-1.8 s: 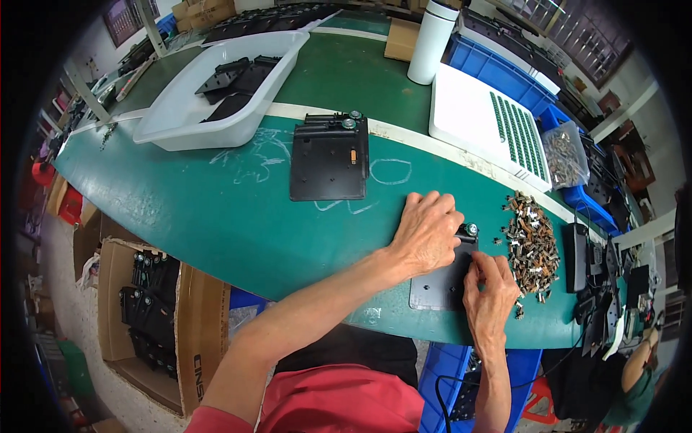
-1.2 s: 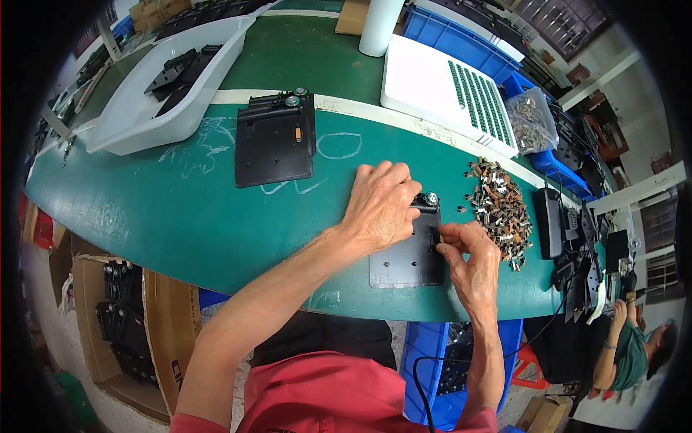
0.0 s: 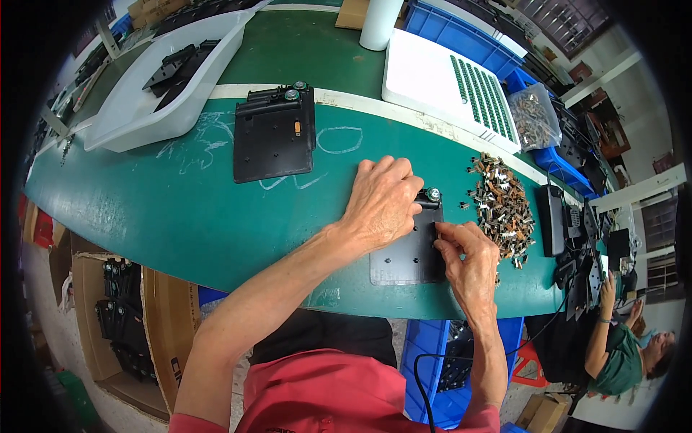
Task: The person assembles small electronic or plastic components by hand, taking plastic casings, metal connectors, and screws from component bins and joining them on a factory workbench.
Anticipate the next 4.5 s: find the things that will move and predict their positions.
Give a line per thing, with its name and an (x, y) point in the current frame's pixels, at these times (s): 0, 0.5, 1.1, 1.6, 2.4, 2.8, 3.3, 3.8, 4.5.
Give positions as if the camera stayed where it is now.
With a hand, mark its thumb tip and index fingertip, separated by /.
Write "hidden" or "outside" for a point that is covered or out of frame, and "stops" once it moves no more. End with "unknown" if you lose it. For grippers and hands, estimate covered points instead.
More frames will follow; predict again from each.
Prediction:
black plastic casing plate: (409, 245) (408, 244) (407, 244) (406, 242) (288, 161) (271, 151) (274, 152) (266, 150) (264, 150)
small copper-colored metal connector: (438, 233) (437, 233) (436, 231) (435, 230) (317, 150) (278, 136) (280, 140) (279, 140) (288, 141)
left hand: (410, 209)/(414, 189) (409, 208)/(411, 191) (409, 208)/(411, 190) (409, 206)/(411, 188) (283, 130)/(281, 108) (242, 123)/(243, 105) (238, 124)/(241, 99) (216, 109)/(214, 94) (198, 105)/(199, 99)
right hand: (442, 244)/(441, 229) (441, 240)/(439, 228) (441, 237)/(442, 230) (449, 231)/(448, 224) (449, 232)/(447, 229) (438, 229)/(439, 224) (432, 231)/(436, 222) (429, 229)/(432, 223) (424, 235)/(430, 224)

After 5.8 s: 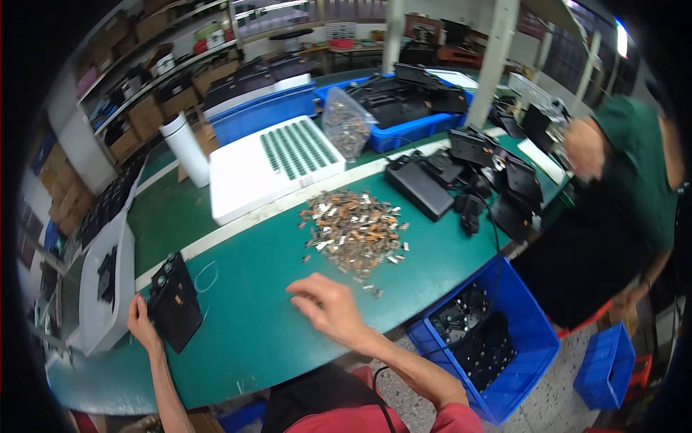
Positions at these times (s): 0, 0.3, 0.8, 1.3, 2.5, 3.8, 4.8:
black plastic casing plate: (114, 305) (114, 305) (114, 305) (114, 305) (132, 297) (291, 313) (289, 326)
left hand: (137, 299)/(136, 294) (145, 294)/(146, 291) (148, 296)/(149, 294) (150, 295)/(150, 293) (135, 309)/(121, 294) (227, 312)/(233, 289) (267, 315)/(248, 282)
right hand: (297, 302)/(293, 291) outside outside outside (293, 341)/(294, 336) (307, 307)/(301, 286) (284, 339)/(274, 330)

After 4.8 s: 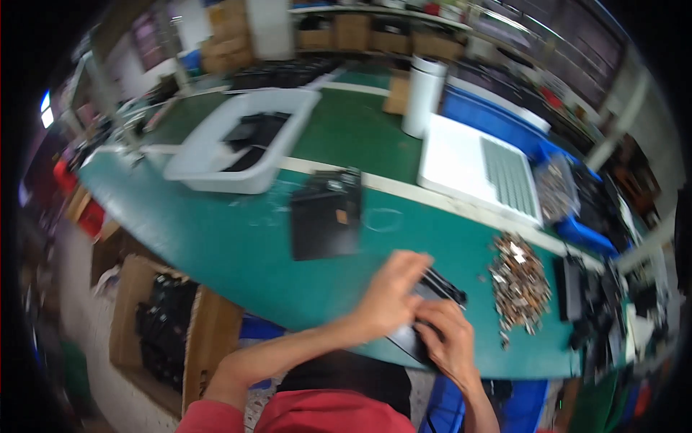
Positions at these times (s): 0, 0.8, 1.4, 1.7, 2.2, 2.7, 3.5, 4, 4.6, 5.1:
black plastic casing plate: (424, 317) (458, 331) (437, 332) (438, 335) (442, 335) (438, 324) (434, 323) stops
small round green and silver component: hidden hidden hidden hidden (511, 185) (492, 275) (475, 291) stops
left hand: (422, 297)/(434, 260) (467, 298)/(470, 285) (454, 308)/(463, 292) (455, 309)/(466, 289) (459, 308)/(467, 291) (454, 300)/(463, 284) stops
right hand: (422, 328)/(423, 315) (475, 308)/(472, 298) (513, 193)/(511, 184) (504, 193)/(502, 188) (513, 188)/(514, 182) (493, 277)/(491, 267) (473, 296)/(475, 288) stops

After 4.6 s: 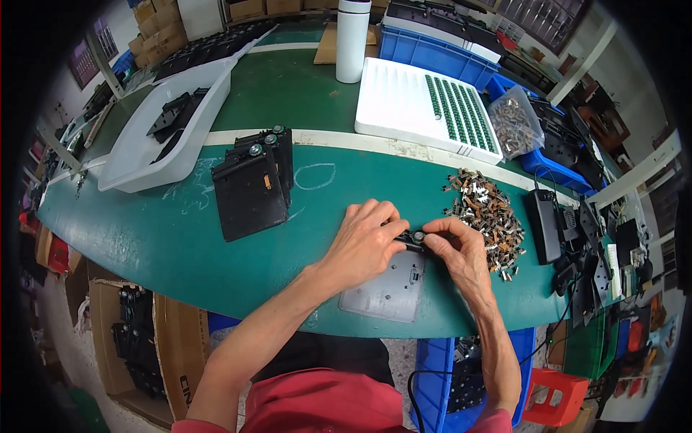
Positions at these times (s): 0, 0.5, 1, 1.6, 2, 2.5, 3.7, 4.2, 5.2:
small copper-colored metal connector: hidden hidden hidden hidden hidden hidden hidden (439, 258) (425, 274)
right hand: (424, 242)/(424, 231) (427, 242)/(425, 232) (423, 242)/(426, 235) (461, 259)/(461, 249) (464, 262)/(464, 251) (422, 242)/(423, 235) (456, 233)/(453, 223) (445, 256)/(436, 246) (427, 280)/(423, 269)

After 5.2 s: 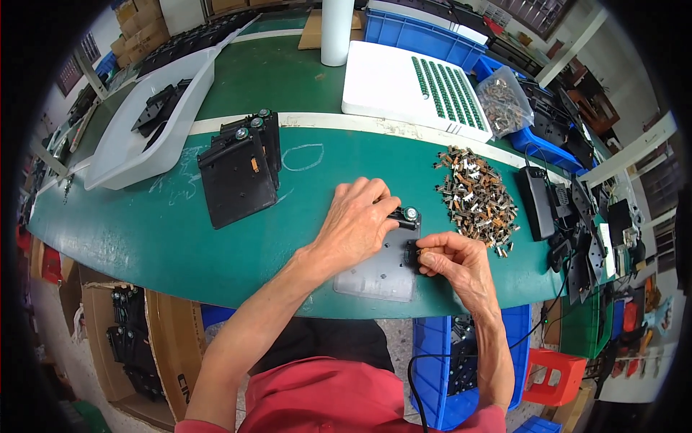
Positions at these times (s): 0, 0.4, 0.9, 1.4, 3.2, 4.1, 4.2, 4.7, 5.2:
small round green and silver component: (411, 213) (411, 213) (411, 213) (411, 213) (411, 213) (411, 213) (411, 213) (411, 213) (404, 199)
small copper-colored metal connector: (419, 251) (423, 251) (417, 254) (415, 248) (415, 255) (413, 255) (413, 254) (411, 252) (409, 240)
left hand: (392, 227)/(395, 207) (391, 226)/(396, 207) (391, 226)/(395, 207) (392, 226)/(396, 207) (396, 227)/(398, 211) (393, 230)/(397, 210) (393, 230)/(397, 211) (392, 227)/(395, 207) (387, 212)/(384, 194)
right hand: (422, 257)/(418, 246) (427, 253)/(421, 246) (421, 257)/(418, 248) (420, 256)/(413, 242) (419, 262)/(418, 248) (417, 263)/(417, 249) (417, 264)/(417, 248) (420, 256)/(426, 235) (410, 277)/(415, 243)

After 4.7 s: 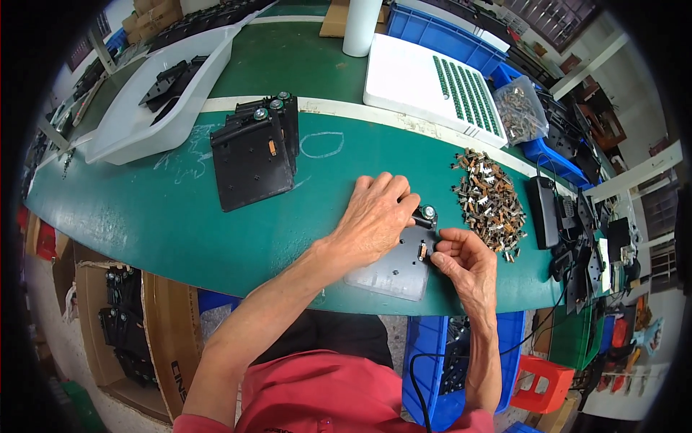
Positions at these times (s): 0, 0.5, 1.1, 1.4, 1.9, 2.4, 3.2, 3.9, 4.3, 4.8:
black plastic casing plate: (394, 255) (393, 245) (334, 247) (301, 262) (73, 342) (115, 364) (137, 348) (134, 338) (134, 338) hidden
small round green and silver component: (428, 212) (424, 198) (363, 187) (313, 201) (70, 289) (110, 337) (132, 323) (135, 314) (135, 314) hidden
small copper-colored metal connector: (423, 251) (424, 239) (378, 235) (342, 246) (98, 287) (134, 332) hidden hidden hidden hidden
left hand: (406, 225)/(411, 205) (403, 209)/(402, 192) (299, 272)/(287, 232) (272, 292)/(275, 260) (106, 342)/(101, 332) (144, 370)/(139, 367) (166, 359)/(158, 358) (162, 358)/(161, 351) (128, 268)/(118, 242) (242, 164)/(255, 91)
right hand: (432, 256)/(439, 236) (422, 276)/(427, 243) (387, 281)/(385, 237) (370, 281)/(362, 249) (374, 271)/(367, 244) (377, 272)/(369, 250) (377, 273)/(370, 255) (380, 275)/(372, 258) (371, 280)/(362, 264) (341, 259)/(332, 240)

